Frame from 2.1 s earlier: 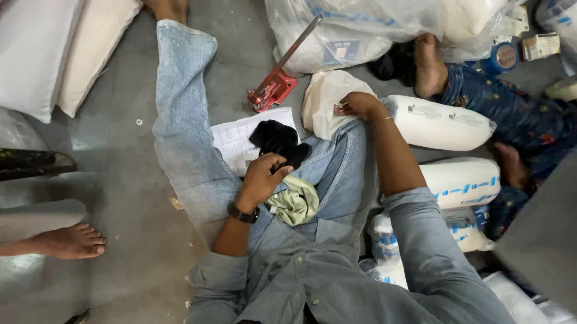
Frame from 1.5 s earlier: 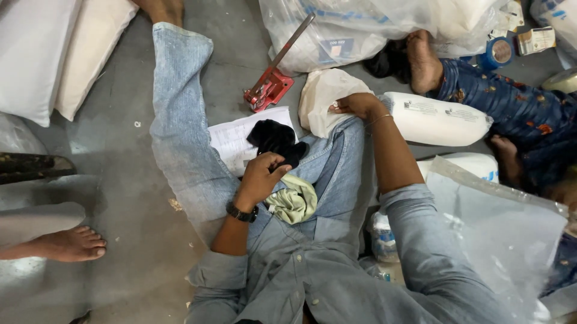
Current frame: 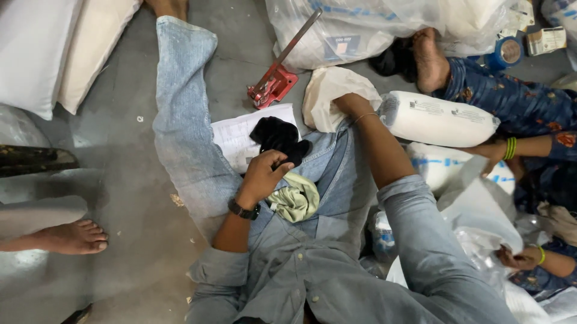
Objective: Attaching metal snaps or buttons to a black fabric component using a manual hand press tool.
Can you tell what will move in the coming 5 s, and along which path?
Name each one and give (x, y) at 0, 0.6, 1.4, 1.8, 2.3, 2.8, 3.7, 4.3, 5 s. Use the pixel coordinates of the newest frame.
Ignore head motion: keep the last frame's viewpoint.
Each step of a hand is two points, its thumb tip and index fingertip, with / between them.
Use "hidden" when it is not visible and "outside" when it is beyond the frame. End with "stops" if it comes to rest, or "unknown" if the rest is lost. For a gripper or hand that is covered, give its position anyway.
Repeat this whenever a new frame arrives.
small metal snap: hidden hidden hidden hidden hidden (304, 156) (291, 160) stops
right hand: (332, 97)/(335, 95) (334, 110)/(337, 111) (331, 92)/(333, 82) (328, 91)/(331, 78) (333, 93)/(338, 83) (306, 156)/(308, 155) (294, 163)/(291, 155) (296, 165)/(289, 158) (292, 166)/(287, 160)

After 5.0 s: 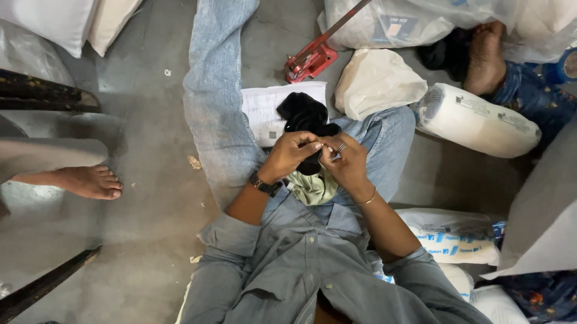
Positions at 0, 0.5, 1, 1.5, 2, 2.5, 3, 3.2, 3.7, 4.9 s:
small metal snap: (323, 144) (326, 143) (319, 142) (319, 141) (336, 136) (329, 135) (321, 134) (313, 138) (320, 142) hidden
left hand: (319, 144)/(320, 148) (320, 145)/(322, 148) (316, 142)/(317, 142) (317, 140)/(315, 138) (314, 142)/(306, 120) (297, 128)/(304, 125) (309, 132)/(306, 130) (308, 133)/(308, 125) (314, 142)/(317, 138) (306, 130)/(303, 131)
right hand: (324, 146)/(320, 139) (329, 142)/(323, 142) (379, 91)/(381, 84) (325, 144)/(322, 141) (339, 135)/(338, 134) (299, 158)/(300, 152) (327, 136)/(329, 132) (315, 139)/(319, 135) (319, 140)/(322, 128) (313, 146)/(314, 132)

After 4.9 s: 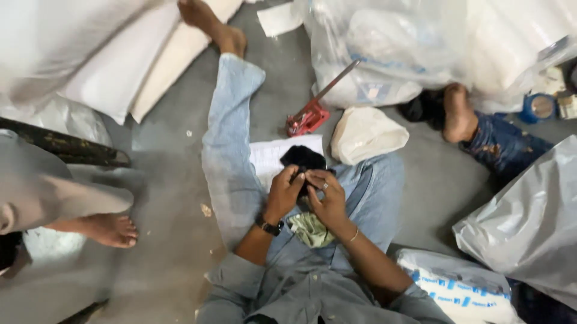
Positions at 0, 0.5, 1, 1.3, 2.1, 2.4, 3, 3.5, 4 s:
left hand: (302, 174)/(300, 175) (287, 160)/(291, 162) (293, 165)/(299, 164) (293, 165)/(300, 163) (294, 165)/(302, 163) (304, 173)/(302, 167) (302, 166)/(302, 169) (304, 165)/(303, 173) (304, 172)/(303, 171)
right hand: (309, 187)/(308, 175) (303, 193)/(302, 189) (294, 192)/(293, 183) (297, 189)/(298, 184) (299, 188)/(298, 182) (311, 171)/(314, 167) (307, 173)/(309, 169) (309, 174)/(309, 168) (312, 174)/(310, 170)

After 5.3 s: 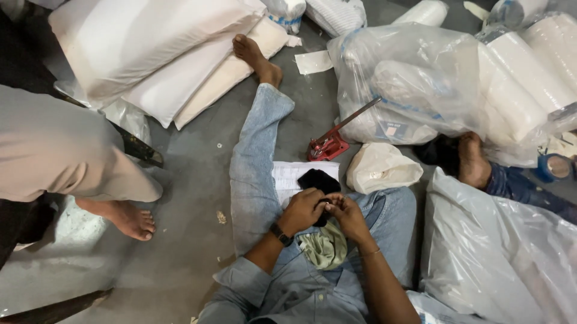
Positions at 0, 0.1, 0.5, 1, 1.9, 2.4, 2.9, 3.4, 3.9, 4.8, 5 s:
left hand: (325, 203)/(321, 200) (324, 202)/(322, 199) (325, 203)/(320, 202) (337, 215)/(330, 193) (320, 198)/(323, 192) (318, 197)/(320, 191) (315, 190)/(317, 187) (325, 193)/(324, 190) (324, 194)/(320, 199) (321, 197)/(318, 195) (321, 188)/(319, 193)
right hand: (327, 206)/(326, 199) (327, 206)/(324, 199) (326, 206)/(324, 205) (326, 205)/(323, 205) (315, 201)/(311, 204) (311, 200)/(311, 201) (311, 193)/(305, 190) (324, 180)/(322, 179) (331, 181)/(333, 183) (328, 185)/(329, 186) (329, 175)/(330, 179)

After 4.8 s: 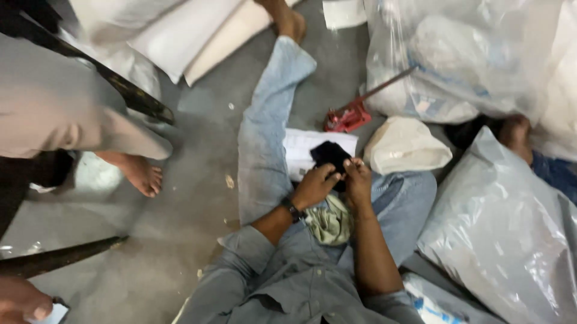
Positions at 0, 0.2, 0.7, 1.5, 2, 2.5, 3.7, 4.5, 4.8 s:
black fabric piece: (332, 159) (333, 152) (341, 158) (332, 160) (339, 160) (340, 158) (341, 151) stops
red hand press with lever: (348, 117) (348, 117) (348, 117) (348, 117) (348, 117) (342, 112) (343, 107) (333, 106) (336, 109)
left hand: (339, 176)/(335, 172) (340, 165)/(336, 170) (345, 147)/(345, 151) (324, 135)/(321, 139) (327, 132)/(325, 136) (326, 130)/(326, 134) (330, 122)/(331, 127) (329, 123)/(332, 130) (326, 127)/(329, 134)
right hand: (347, 162)/(348, 163) (351, 152)/(351, 156) (359, 147)/(360, 147) (342, 141)/(345, 127) (359, 128)/(357, 123) (366, 54)/(367, 54) (379, 49)/(373, 51) (375, 46)/(367, 45) (370, 50)/(365, 52)

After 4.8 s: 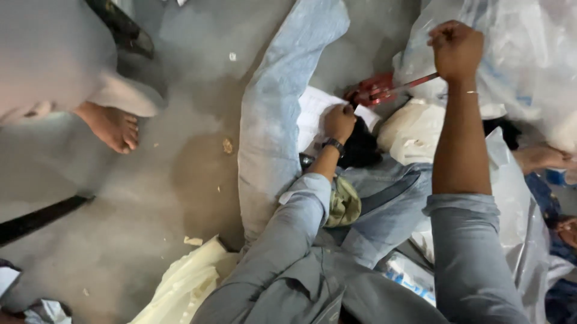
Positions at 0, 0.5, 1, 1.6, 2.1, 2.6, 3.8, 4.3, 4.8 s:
black fabric piece: (362, 144) (366, 154) (366, 154) (366, 154) (366, 154) (366, 154) (366, 154) (348, 139) (341, 139)
red hand press with lever: (371, 91) (379, 104) (388, 93) (370, 97) (364, 98) (362, 90) (358, 98) (384, 100) (384, 100)
left hand: (350, 106)/(350, 114) (350, 98)/(341, 96) (412, 97)/(406, 90) (405, 94)/(398, 97) (406, 92)/(400, 91) (405, 86)/(398, 86) (399, 87)/(393, 87) (420, 66)/(414, 54) (339, 133)/(336, 131)
right hand: (443, 33)/(435, 34) (429, 51)/(426, 50) (428, 45)/(423, 40) (472, 47)/(469, 40) (532, 12)/outside outside (454, 61)/(450, 46) (351, 114)/(359, 111) (342, 112)/(353, 113)

